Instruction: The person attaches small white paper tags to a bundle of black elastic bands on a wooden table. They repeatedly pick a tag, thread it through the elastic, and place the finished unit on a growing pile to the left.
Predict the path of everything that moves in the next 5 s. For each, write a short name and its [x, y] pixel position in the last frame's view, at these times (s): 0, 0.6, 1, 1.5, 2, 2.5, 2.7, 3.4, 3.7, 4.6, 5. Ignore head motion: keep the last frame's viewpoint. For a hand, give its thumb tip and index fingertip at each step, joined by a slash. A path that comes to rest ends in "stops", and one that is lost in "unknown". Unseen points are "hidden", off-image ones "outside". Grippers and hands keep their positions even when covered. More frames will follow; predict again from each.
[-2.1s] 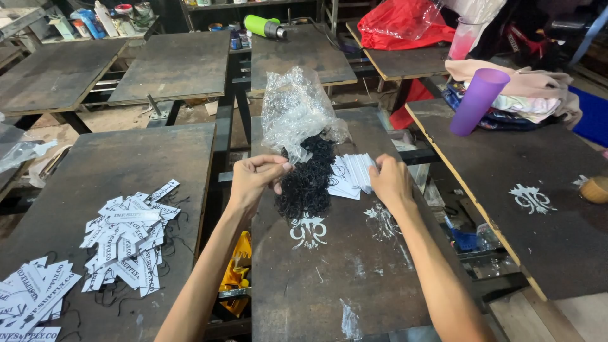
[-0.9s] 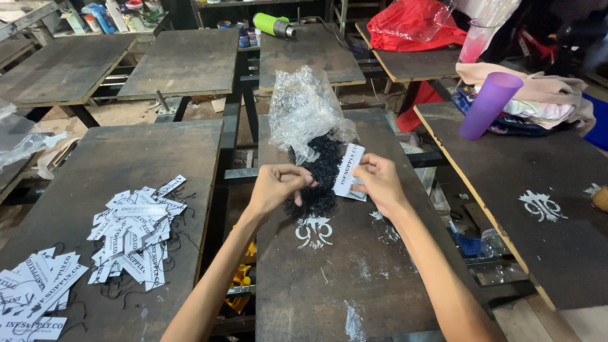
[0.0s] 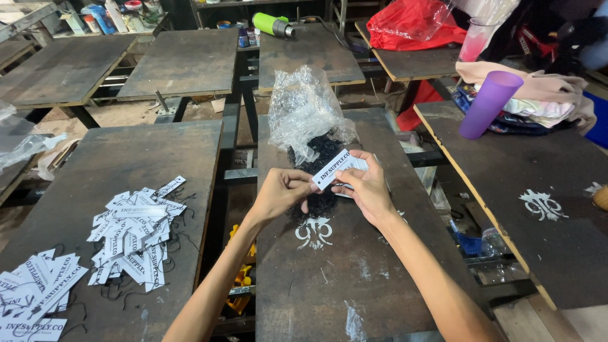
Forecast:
white printed paper tag: [332, 170] [331, 170] [335, 169] [329, 169] [331, 170] [316, 154] [305, 144] [289, 137] [284, 134] [260, 122] [206, 129]
thin black elastic string: [315, 187] [315, 188] [318, 185] [313, 183] [316, 184] [315, 169] [311, 164] [308, 155] [308, 154] [244, 151] [184, 159]
left hand: [315, 190]/[318, 185] [316, 190]/[321, 186] [317, 187]/[321, 183] [311, 180]/[315, 181] [313, 183]/[317, 181] [296, 169]/[298, 167] [286, 161]/[289, 159] [267, 150]/[269, 147] [262, 149]/[264, 146] [240, 139]/[242, 137] [180, 142]/[184, 141]
right hand: [337, 173]/[349, 152] [336, 174]/[348, 154] [338, 175]/[352, 156] [336, 170]/[348, 156] [323, 184]/[322, 186] [335, 168]/[338, 172] [335, 167]/[339, 170] [354, 157]/[356, 161] [360, 156]/[361, 161] [338, 170]/[337, 168] [344, 168]/[342, 166]

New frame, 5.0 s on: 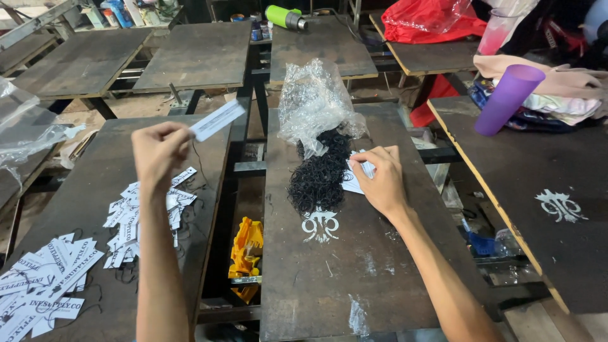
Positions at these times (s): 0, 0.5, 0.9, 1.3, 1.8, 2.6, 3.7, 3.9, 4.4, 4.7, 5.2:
white printed paper tag: [218, 121] [146, 192] [158, 190] stops
left hand: [192, 134]/[197, 132] [130, 183]/[113, 202] [120, 192]/[108, 191] [207, 153]/[212, 144] [308, 174]/[309, 169] [319, 181]/[320, 176] [321, 172]/[317, 169] [313, 167]/[310, 165] [315, 174]/[316, 165] [324, 189]/[328, 173] [326, 184]/[326, 182]
right hand: [354, 162]/[352, 161] [375, 160]/[372, 162] [387, 166]/[381, 167] [386, 163]/[385, 162] [358, 170]/[357, 168] [341, 191]/[345, 189] [333, 188]/[331, 182] [334, 185]/[333, 177] [342, 182]/[338, 172] [339, 183]/[335, 171] [337, 187]/[349, 150]

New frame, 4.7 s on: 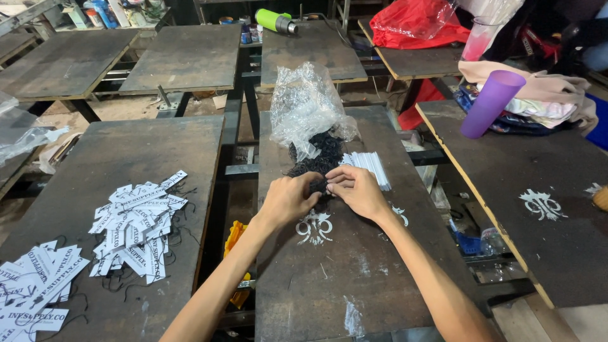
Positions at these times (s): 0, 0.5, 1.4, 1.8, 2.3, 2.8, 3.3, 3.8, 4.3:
thin black elastic string: [323, 190] [322, 186] [328, 187] [330, 175] [322, 165] [315, 164] [291, 155] [289, 156] [296, 161]
left hand: [315, 194]/[320, 178] [317, 189]/[318, 187] [324, 196]/[328, 186] [317, 191]/[318, 186] [301, 170]/[302, 165] [289, 165]/[288, 161] [288, 152]/[289, 150] [283, 154]/[283, 146] [296, 161]/[299, 153]
right hand: [331, 188]/[327, 176] [328, 192]/[340, 155] [330, 186]/[334, 158] [347, 163]/[354, 143] [348, 166]/[347, 154] [348, 169]/[347, 159] [330, 202]/[323, 197] [329, 216]/[321, 213] [373, 164]/[376, 157]

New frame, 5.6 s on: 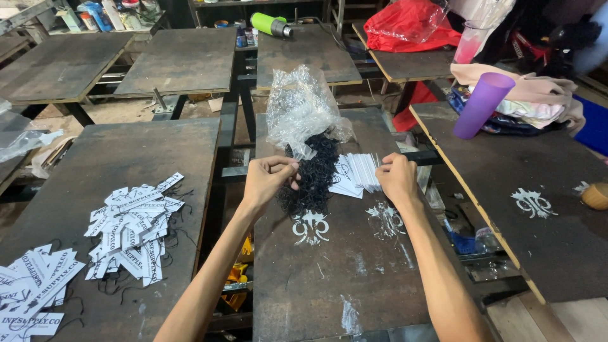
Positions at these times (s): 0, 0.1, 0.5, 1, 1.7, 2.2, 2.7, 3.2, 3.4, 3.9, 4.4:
white printed paper tag: hidden hidden hidden hidden [374, 154] [356, 168] [332, 170] [324, 181] stops
thin black elastic string: [296, 170] [297, 170] [297, 170] [298, 170] [298, 171] [300, 173] [300, 172] [306, 172] stops
left hand: [296, 168]/[300, 161] [296, 168]/[300, 162] [297, 168]/[301, 162] [297, 168]/[300, 162] [297, 168]/[300, 163] [301, 172]/[302, 166] [300, 171]/[302, 165] [305, 173]/[307, 168] stops
right hand: [380, 171]/[382, 165] [382, 171]/[383, 165] [382, 171]/[387, 159] [377, 173]/[378, 162] [377, 159]/[378, 158] [353, 159]/[352, 154] [333, 176]/[336, 162] [325, 181]/[324, 170] [324, 182]/[322, 171] stops

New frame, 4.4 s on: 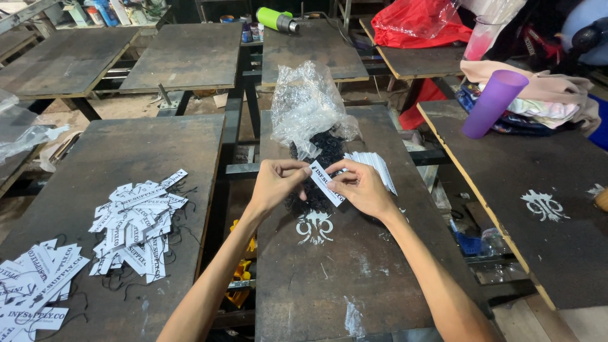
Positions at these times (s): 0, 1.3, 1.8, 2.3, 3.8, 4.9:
white printed paper tag: [327, 183] [331, 189] [324, 172] [319, 165] [303, 152] [154, 147]
thin black elastic string: [313, 170] [321, 173] [322, 157] [325, 149] [278, 149] [134, 141]
left hand: [307, 173]/[313, 165] [310, 177]/[315, 174] [300, 165]/[304, 163] [296, 160]/[298, 157] [278, 147]/[280, 146] [130, 132]/[133, 131]
right hand: [327, 184]/[325, 173] [330, 173]/[327, 171] [346, 160]/[343, 156] [361, 151]/[359, 148] [366, 152]/[363, 149] [383, 154]/[380, 152]

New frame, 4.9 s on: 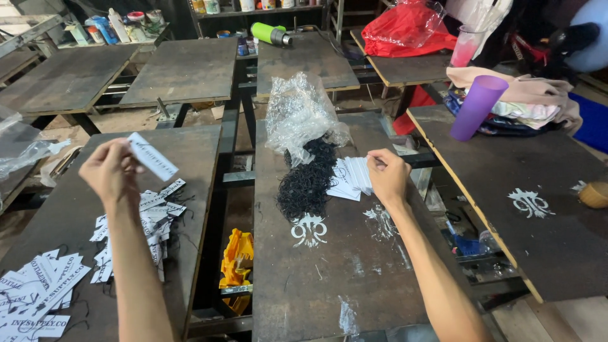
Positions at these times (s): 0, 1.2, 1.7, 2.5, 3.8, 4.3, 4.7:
white printed paper tag: [152, 157] [125, 212] stops
left hand: [129, 143]/[132, 143] [109, 178]/[109, 173] [227, 163]/[225, 161] [279, 184]/[278, 181] [302, 193]/[305, 186] [300, 198]/[302, 192] [297, 189]/[301, 185]
right hand: [371, 158]/[368, 156] [380, 158]/[376, 159] [335, 179]/[334, 175] [298, 223]/[298, 221] [311, 186]/[312, 187] [318, 180]/[317, 177] [324, 177]/[322, 172]

